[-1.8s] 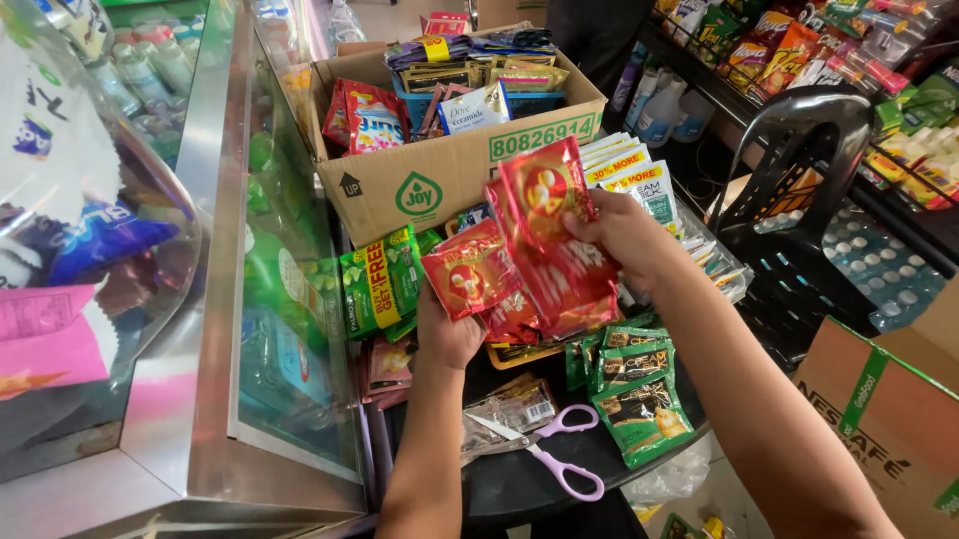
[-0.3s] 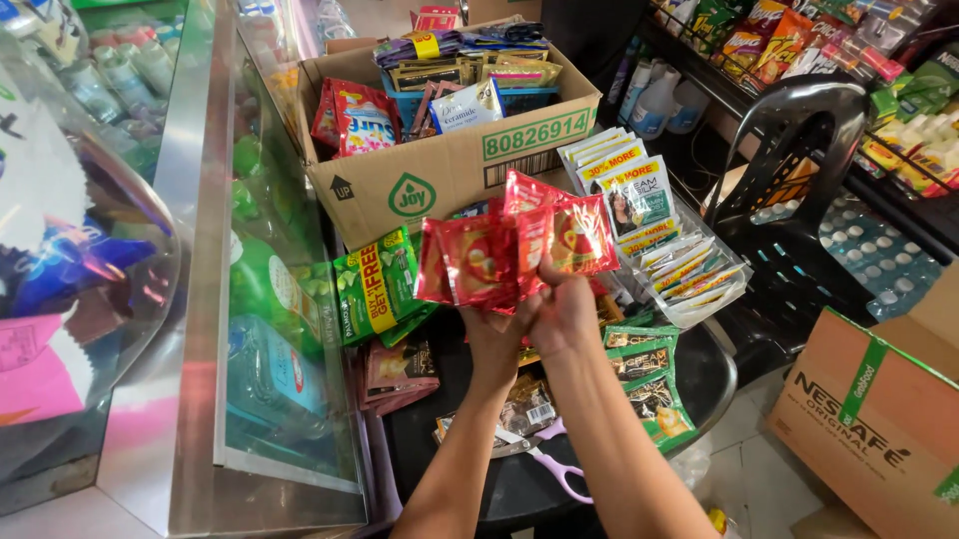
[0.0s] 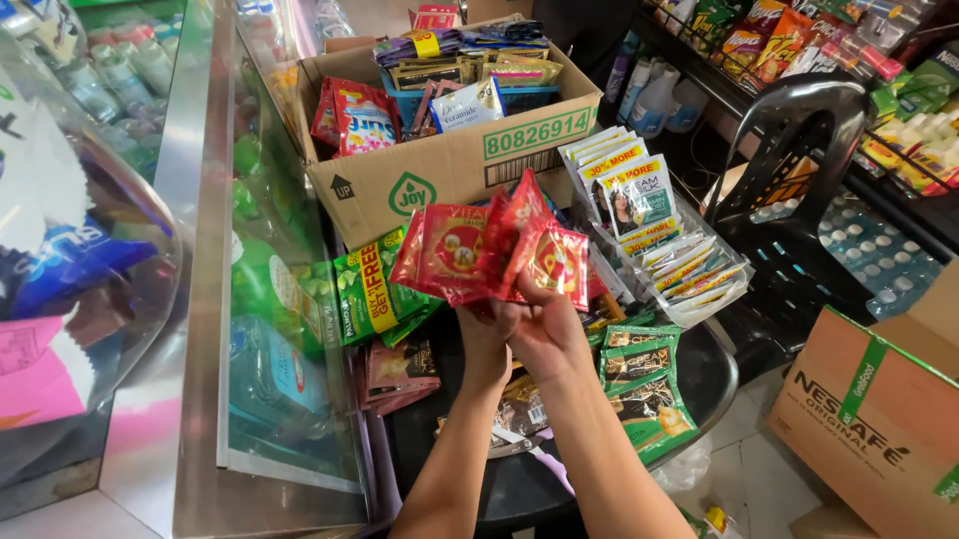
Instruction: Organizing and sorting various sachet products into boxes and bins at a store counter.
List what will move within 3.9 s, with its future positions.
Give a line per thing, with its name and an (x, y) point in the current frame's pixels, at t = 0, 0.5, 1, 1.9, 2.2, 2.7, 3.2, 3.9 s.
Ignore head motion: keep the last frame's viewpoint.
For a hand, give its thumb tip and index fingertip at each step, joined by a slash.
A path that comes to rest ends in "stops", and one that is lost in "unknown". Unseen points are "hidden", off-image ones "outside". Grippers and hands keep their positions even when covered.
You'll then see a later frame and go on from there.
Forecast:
stack of red sachets: (454, 255) (471, 269) (469, 269) (458, 278) (460, 270) (457, 276) (455, 276) (480, 356)
red sachet strip: (542, 255) (501, 275) hidden hidden hidden hidden hidden hidden
red sachet strip: hidden hidden (543, 253) (569, 239) (501, 272) (465, 272) hidden hidden
left hand: (514, 309)/(478, 263) (451, 273)/(456, 255) (433, 274)/(474, 246) (429, 277)/(469, 251) (436, 302)/(476, 266) (449, 285)/(472, 270) (466, 289)/(471, 271) (435, 357)/(369, 291)
right hand: (524, 274)/(509, 263) (547, 314)/(579, 280) (554, 269)/(562, 230) (578, 246)/(576, 230) (523, 282)/(503, 271) (487, 336)/(461, 317) (497, 278)/(518, 244) (515, 391)/(527, 350)

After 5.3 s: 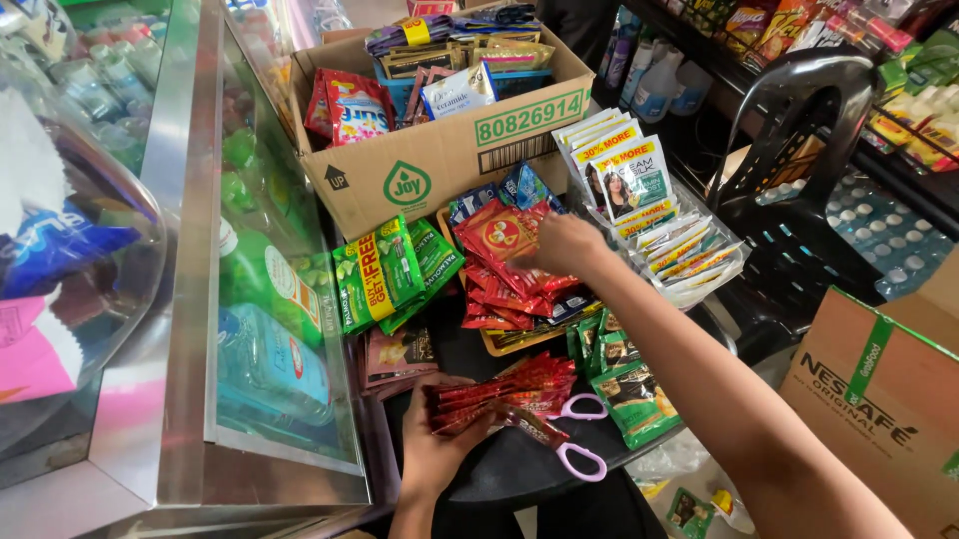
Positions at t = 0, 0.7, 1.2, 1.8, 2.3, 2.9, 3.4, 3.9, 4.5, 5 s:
stack of red sachets: (499, 397) (492, 436) (505, 406) (503, 422) (508, 420) (511, 421) (488, 439) (508, 409) (509, 431) (514, 420)
red sachet strip: (512, 243) (491, 402) hidden hidden hidden hidden hidden hidden hidden hidden
red sachet strip: hidden (551, 253) (535, 243) (474, 313) hidden hidden hidden hidden hidden hidden
red sachet strip: hidden hidden hidden (522, 253) (513, 251) (485, 294) (469, 399) hidden hidden hidden
red sachet strip: hidden hidden hidden hidden hidden hidden (520, 260) (501, 250) (477, 376) (498, 383)
left hand: (491, 418)/(461, 386) (504, 432)/(471, 414) (492, 425)/(465, 378) (495, 433)/(479, 401) (492, 433)/(452, 403) (494, 437)/(473, 402) (504, 440)/(479, 414) (496, 432)/(446, 373) (503, 447)/(487, 411) (496, 449)/(486, 406)
right hand: (512, 260)/(562, 253) (526, 413)/(510, 385) (528, 269)/(561, 262) (517, 362)/(494, 357) (526, 260)/(528, 242) (510, 318)/(504, 301) (520, 415)/(494, 399) (514, 249)/(526, 235) (495, 382)/(476, 366) (521, 382)/(487, 356)

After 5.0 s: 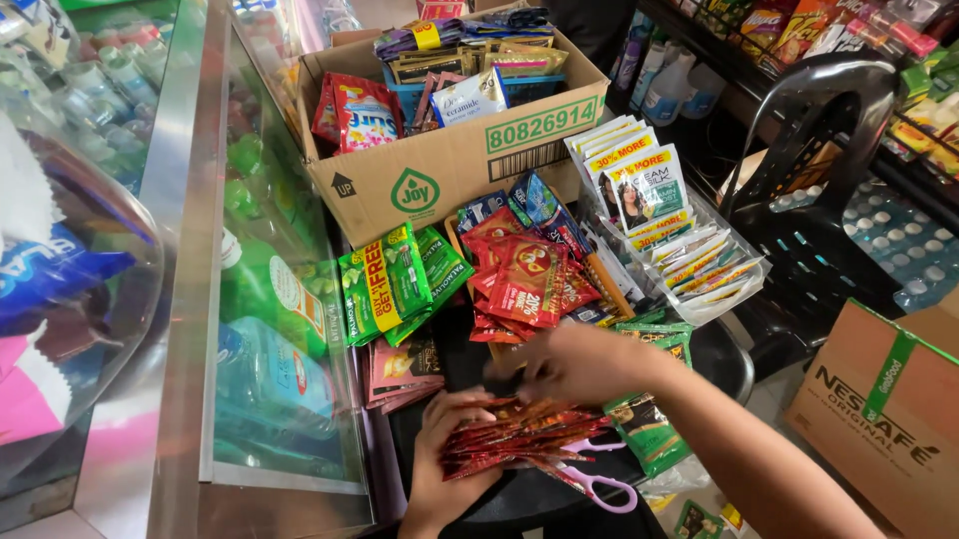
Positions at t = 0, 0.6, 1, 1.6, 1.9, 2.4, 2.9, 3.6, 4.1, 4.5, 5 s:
stack of red sachets: (517, 437) (518, 425) (489, 447) (523, 425) (527, 428) (504, 443) (523, 426) (527, 431) (523, 434) (515, 457) (522, 456)
red sachet strip: (527, 279) (519, 265) (467, 420) hidden hidden hidden hidden hidden hidden hidden hidden
red sachet strip: hidden hidden (542, 269) (528, 258) (532, 250) (463, 418) hidden hidden hidden hidden hidden
red sachet strip: hidden hidden hidden hidden hidden (523, 286) (517, 284) (504, 265) (507, 309) (482, 391) (486, 377)
left hand: (499, 467)/(488, 422) (503, 454)/(493, 403) (506, 456)/(445, 377) (509, 462)/(469, 394) (503, 463)/(493, 392) (505, 461)/(487, 416) (505, 461)/(479, 405) (506, 469)/(492, 405) (505, 469)/(490, 411) (510, 484)/(486, 426) (514, 484)/(495, 424)
right hand: (525, 400)/(490, 372) (532, 255)/(545, 242) (501, 415)/(488, 393) (534, 283)/(557, 276) (541, 289)/(573, 264) (529, 408)/(478, 403) (546, 298)/(514, 275) (549, 268)/(520, 246) (529, 277)/(508, 263) (488, 393)/(514, 370) (493, 392)/(524, 380)

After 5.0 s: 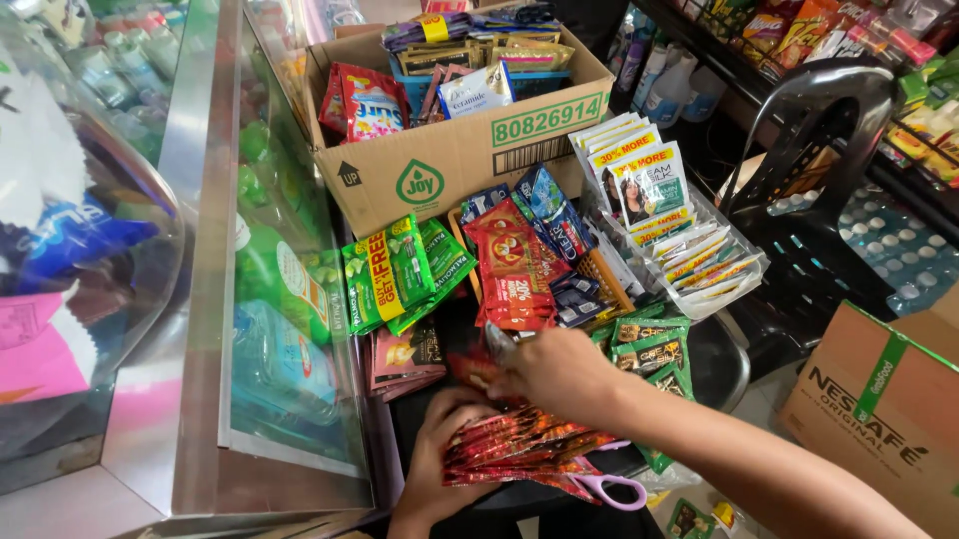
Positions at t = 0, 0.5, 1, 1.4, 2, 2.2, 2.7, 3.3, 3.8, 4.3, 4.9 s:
stack of red sachets: (520, 446) (519, 450) (511, 449) (498, 447) (528, 437) (529, 436) (521, 428) (526, 432) (520, 408) (520, 409) (505, 420)
red sachet strip: (487, 367) (504, 369) (498, 374) (498, 410) hidden hidden hidden hidden hidden hidden hidden
red sachet strip: (512, 269) (512, 269) (512, 269) (512, 269) (510, 265) (514, 251) (500, 378) (508, 385) hidden hidden hidden
red sachet strip: hidden hidden hidden hidden hidden hidden (513, 240) (513, 240) (505, 241) (498, 230) (473, 383)
left hand: (511, 473)/(493, 414) (508, 484)/(495, 420) (504, 476)/(481, 407) (502, 474)/(475, 406) (512, 471)/(485, 391) (509, 468)/(486, 396) (505, 465)/(470, 388) (511, 459)/(487, 401) (506, 451)/(435, 341) (507, 453)/(448, 346) (506, 450)/(478, 387)
right hand: (492, 383)/(524, 372) (522, 413)/(541, 398) (530, 416)/(517, 395) (528, 422)/(526, 403) (508, 295)/(545, 269) (544, 287)/(571, 263) (559, 368)/(521, 347) (520, 383)/(526, 365) (511, 283)/(546, 232) (524, 250)/(531, 216) (513, 375)/(507, 362)

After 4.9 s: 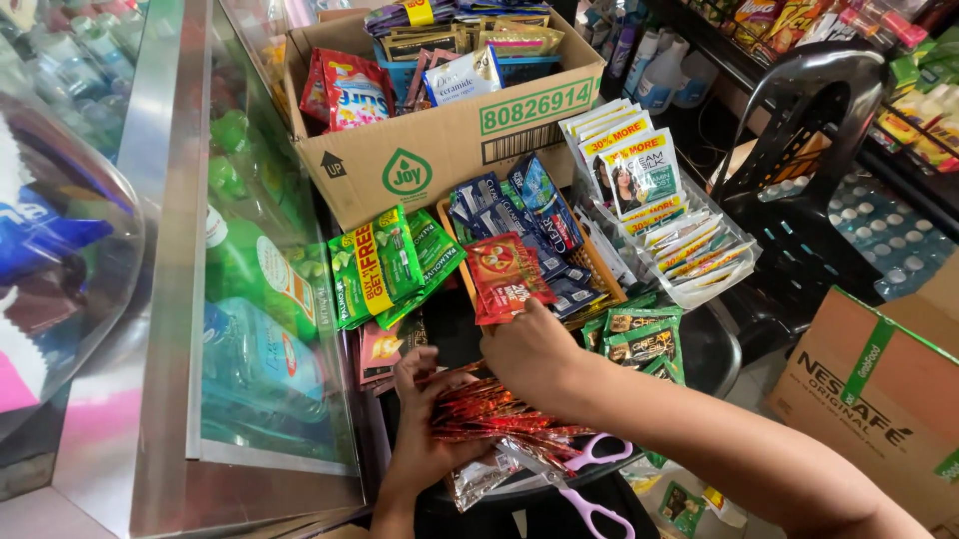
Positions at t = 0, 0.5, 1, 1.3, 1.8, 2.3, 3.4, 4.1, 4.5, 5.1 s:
stack of red sachets: (498, 410) (524, 397) (518, 398) (504, 398) (498, 402) (488, 400) (494, 411) (475, 424) (490, 406) (491, 401)
large bunch of dark blue sachets: (532, 252) (532, 252) (532, 252) (532, 252) (532, 252) (532, 252) (532, 252) (532, 252) (532, 252) (502, 258)
lilac-handled scissors: (569, 482) (577, 463) (605, 434) (585, 434) stops
red sachet strip: (505, 277) (505, 277) (505, 277) (505, 277) (505, 277) (505, 277) (501, 247) (419, 358) hidden hidden
left hand: (499, 441)/(469, 378) (497, 446)/(471, 382) (490, 443)/(474, 388) (474, 440)/(452, 395) (471, 440)/(452, 399) (491, 449)/(424, 349) (488, 452)/(445, 371) (491, 443)/(438, 381) (485, 446)/(437, 382) (486, 441)/(410, 349)
right hand: (505, 365)/(499, 352) (572, 498)/(558, 494) (560, 490)/(530, 448) (547, 485)/(515, 449) (518, 457)/(591, 351) (498, 447)/(550, 339) (503, 249)/(523, 220) (474, 373)/(464, 355) (505, 252)/(549, 247) (484, 269)/(537, 241)

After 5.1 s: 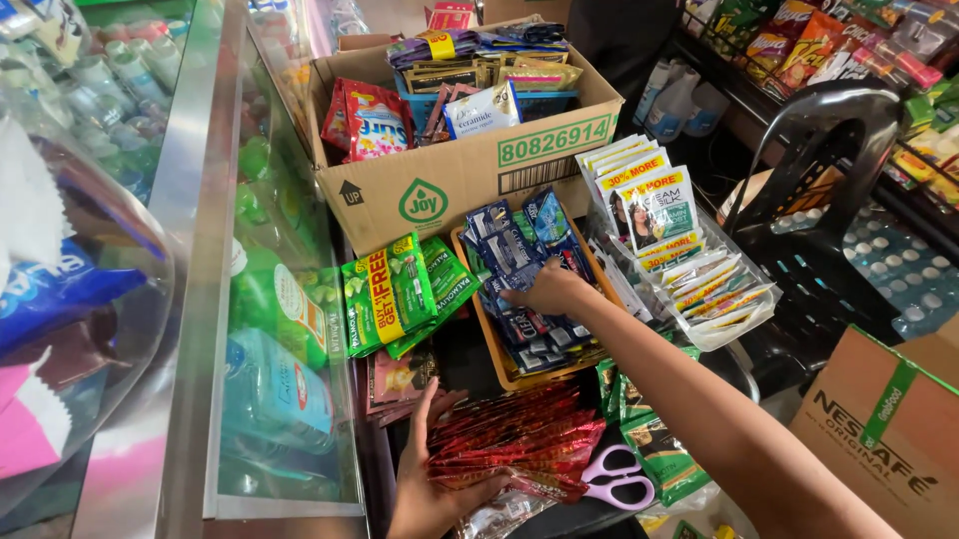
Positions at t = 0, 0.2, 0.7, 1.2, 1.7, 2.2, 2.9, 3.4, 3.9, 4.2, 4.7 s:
stack of red sachets: (512, 437) (510, 438) (515, 438) (516, 438) (518, 441) (517, 442) (522, 441) (517, 435) (496, 445) (498, 445) (497, 417)
large bunch of dark blue sachets: (521, 287) (523, 287) (519, 286) (546, 277) (412, 283) (402, 315) stops
small bunch of blue Clear sachets: (553, 229) (553, 229) (553, 229) (553, 229) (553, 229) (553, 229) (500, 278) (390, 283) (391, 316) stops
left hand: (507, 480)/(430, 380) (508, 481)/(432, 380) (510, 480)/(435, 381) (511, 478)/(442, 379) (512, 480)/(449, 384) (508, 479)/(448, 388) (514, 484)/(455, 388) (511, 478)/(450, 385) (514, 489)/(467, 394) (515, 483)/(470, 402) (476, 402)/(461, 362)
right hand: (501, 297)/(554, 270) (513, 273)/(540, 287) (515, 277)/(519, 274) (561, 262)/(555, 254) (411, 264)/(419, 233) (479, 261)/(512, 253) (497, 271)/(508, 265) (395, 242)/(418, 205) (535, 458)/(491, 387) (521, 467)/(484, 389) (539, 394)/(486, 344)

